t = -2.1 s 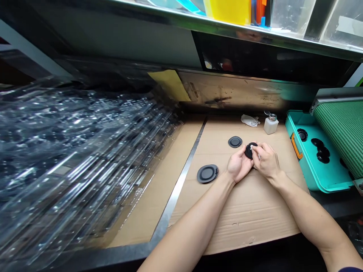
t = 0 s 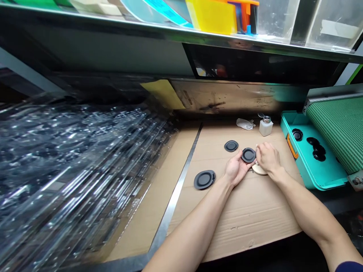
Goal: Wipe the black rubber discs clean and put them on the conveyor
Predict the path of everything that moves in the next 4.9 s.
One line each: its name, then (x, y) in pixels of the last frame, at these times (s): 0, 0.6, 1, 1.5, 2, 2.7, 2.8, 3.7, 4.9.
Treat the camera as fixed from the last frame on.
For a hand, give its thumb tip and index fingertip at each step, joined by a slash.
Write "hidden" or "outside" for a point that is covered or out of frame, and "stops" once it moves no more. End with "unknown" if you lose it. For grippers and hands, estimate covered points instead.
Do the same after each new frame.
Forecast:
black rubber disc: (248, 155) (244, 152) (246, 153) (243, 152) (239, 150) (241, 156) (240, 154) (242, 147) (212, 178)
cream half-round sponge: (259, 169) (259, 169) (259, 169) (259, 169) (250, 147) (245, 150) (243, 152) (250, 154) (252, 159)
small white cloth: (258, 147) (263, 157) (268, 152) (268, 149) (269, 149) stops
left hand: (242, 150)/(250, 149) (239, 147)/(247, 146) (254, 160)/(242, 140) (252, 158)/(241, 139) (234, 145)/(238, 141) (239, 149)/(247, 147) (240, 149)/(247, 148) (245, 148)/(241, 143) (212, 169)/(212, 166)
right hand: (257, 149)/(256, 151) (266, 146)/(264, 146) (269, 144)/(268, 144) (266, 147)/(266, 142) (250, 155)/(250, 145) (243, 156)/(244, 148) (244, 156)/(244, 148) (250, 157)/(251, 153) (248, 159)/(249, 154)

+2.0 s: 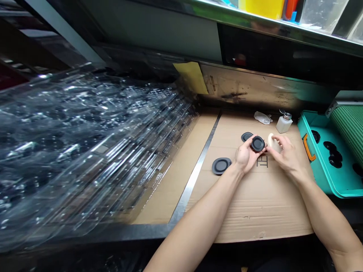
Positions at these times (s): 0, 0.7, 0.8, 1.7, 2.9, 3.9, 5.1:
black rubber disc: (258, 144) (259, 150) (258, 148) (263, 141) (229, 167) hidden hidden
black rubber disc: hidden hidden hidden hidden hidden outside (312, 134)
cream half-round sponge: (272, 142) (266, 145) (263, 146) (268, 149) (270, 154) hidden hidden
left hand: (253, 138)/(258, 135) (257, 142)/(265, 142) (257, 143)/(265, 143) (265, 142)/(260, 137) (231, 158)/(228, 155) (325, 165)/(326, 162) (315, 125)/(318, 128)
right hand: (268, 151)/(269, 140) (260, 150)/(261, 143) (261, 150)/(261, 143) (266, 152)/(266, 148) (264, 154)/(264, 149) unknown

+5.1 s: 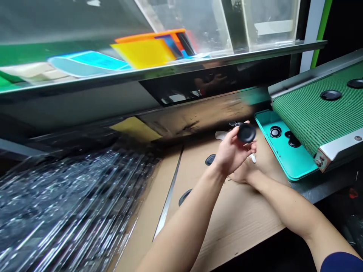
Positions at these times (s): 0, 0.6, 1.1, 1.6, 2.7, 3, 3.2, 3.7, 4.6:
black rubber disc: (246, 133) (207, 168) (211, 168) (207, 167) (215, 168) (216, 165) (217, 161) (212, 166) (213, 169)
cream half-round sponge: hidden (181, 169) (170, 177) (188, 170) (192, 166) (196, 161) (191, 172) (210, 153) (196, 165)
small white cloth: (254, 157) (254, 157) (254, 157) (254, 157) (254, 157) (254, 157) (254, 157) (247, 156) (234, 153)
left hand: (238, 126)/(251, 125) (203, 159)/(213, 156) (206, 157)/(219, 154) (207, 159)/(217, 156) (211, 159)/(222, 156) (211, 160)/(221, 155) (211, 159)/(223, 154) (207, 159)/(217, 155) (206, 160)/(221, 162)
right hand: (229, 169)/(228, 159) (215, 172)/(211, 163) (214, 174)/(211, 165) (213, 173)/(212, 164) (219, 169)/(217, 160) (220, 167)/(219, 157) (218, 172)/(216, 161) (233, 154)/(236, 145) (232, 151)/(231, 151)

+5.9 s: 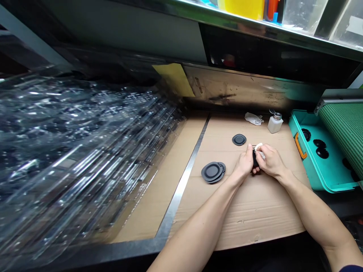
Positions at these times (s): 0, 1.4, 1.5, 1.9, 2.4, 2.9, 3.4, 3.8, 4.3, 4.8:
black rubber disc: (255, 158) (258, 159) (258, 161) (250, 153) (251, 152) (253, 150) (253, 151) (252, 152) (249, 150) (253, 150)
small white cloth: (257, 150) (262, 153) (263, 156) (264, 150) (254, 148) (249, 156) (249, 158) (251, 154) (271, 141) hidden
left hand: (251, 144)/(262, 160) (255, 145)/(262, 164) (255, 146)/(263, 165) (244, 143)/(259, 149) (246, 143)/(257, 141) (248, 145)/(259, 143) (249, 146)/(258, 145) (249, 147)/(258, 146) (249, 142)/(252, 141) (256, 151)/(244, 132)
right hand: (258, 152)/(257, 154) (260, 154)/(259, 156) (260, 154)/(259, 156) (264, 145)/(261, 147) (257, 152)/(253, 149) (253, 158)/(247, 157) (252, 162)/(249, 163) (255, 157)/(250, 158) (274, 144)/(271, 142) (279, 145)/(277, 144)

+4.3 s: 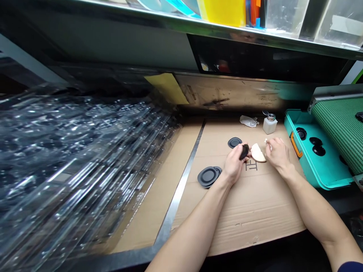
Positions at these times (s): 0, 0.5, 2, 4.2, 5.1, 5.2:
cream half-round sponge: (258, 153) (258, 153) (263, 146) stops
small white cloth: (267, 141) hidden (282, 151) stops
left hand: (243, 144)/(247, 143) (250, 153)/(237, 135) (233, 147)/(247, 143) unknown
right hand: (269, 145)/(266, 143) (275, 146)/(273, 144) (258, 150)/(258, 146) (362, 233)/outside outside outside

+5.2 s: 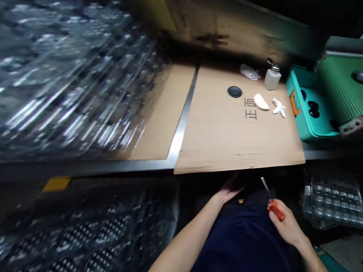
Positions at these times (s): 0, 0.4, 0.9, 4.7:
orange air blow gun: (276, 209) (254, 202) (258, 201) hidden
right hand: (271, 212)/(270, 210) (251, 205)/(257, 209) (254, 203)/(261, 211) unknown

